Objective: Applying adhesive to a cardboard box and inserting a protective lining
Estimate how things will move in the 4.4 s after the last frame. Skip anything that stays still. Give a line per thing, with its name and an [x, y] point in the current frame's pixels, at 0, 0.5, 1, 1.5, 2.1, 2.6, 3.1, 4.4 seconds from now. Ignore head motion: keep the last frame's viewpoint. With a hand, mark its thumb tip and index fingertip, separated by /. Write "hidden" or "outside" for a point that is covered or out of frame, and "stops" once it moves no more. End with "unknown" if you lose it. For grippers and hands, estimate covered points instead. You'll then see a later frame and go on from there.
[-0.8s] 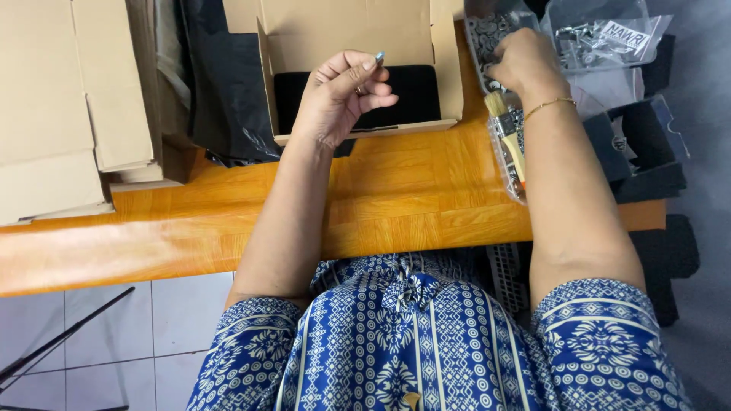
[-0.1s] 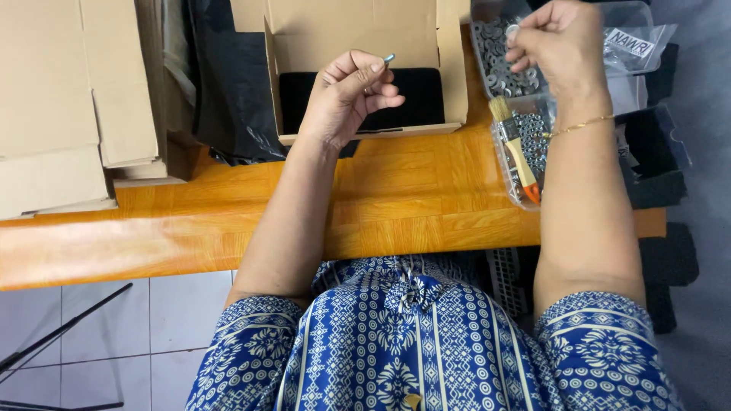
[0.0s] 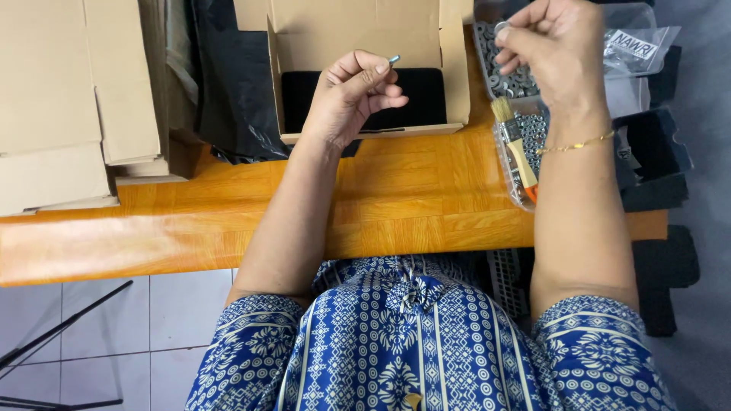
small silver bolt: [393, 60] [397, 60] [399, 63] [404, 74] [413, 87] [399, 69] stops
flat metal washer: [501, 30] [408, 55] [405, 58] [405, 73] [413, 88] [399, 69] stops
left hand: [385, 69]/[384, 70] [388, 71]/[385, 73] [392, 75]/[391, 77] [396, 81]/[407, 74] [405, 84]/[411, 89] [393, 65]/[398, 72] stops
right hand: [496, 32]/[505, 32] [415, 56]/[413, 52] [408, 62]/[406, 55] [410, 76]/[414, 62] [414, 90]/[417, 83] [465, 96]/[471, 89] [536, 143]/[533, 136] [483, 99]/[483, 93]

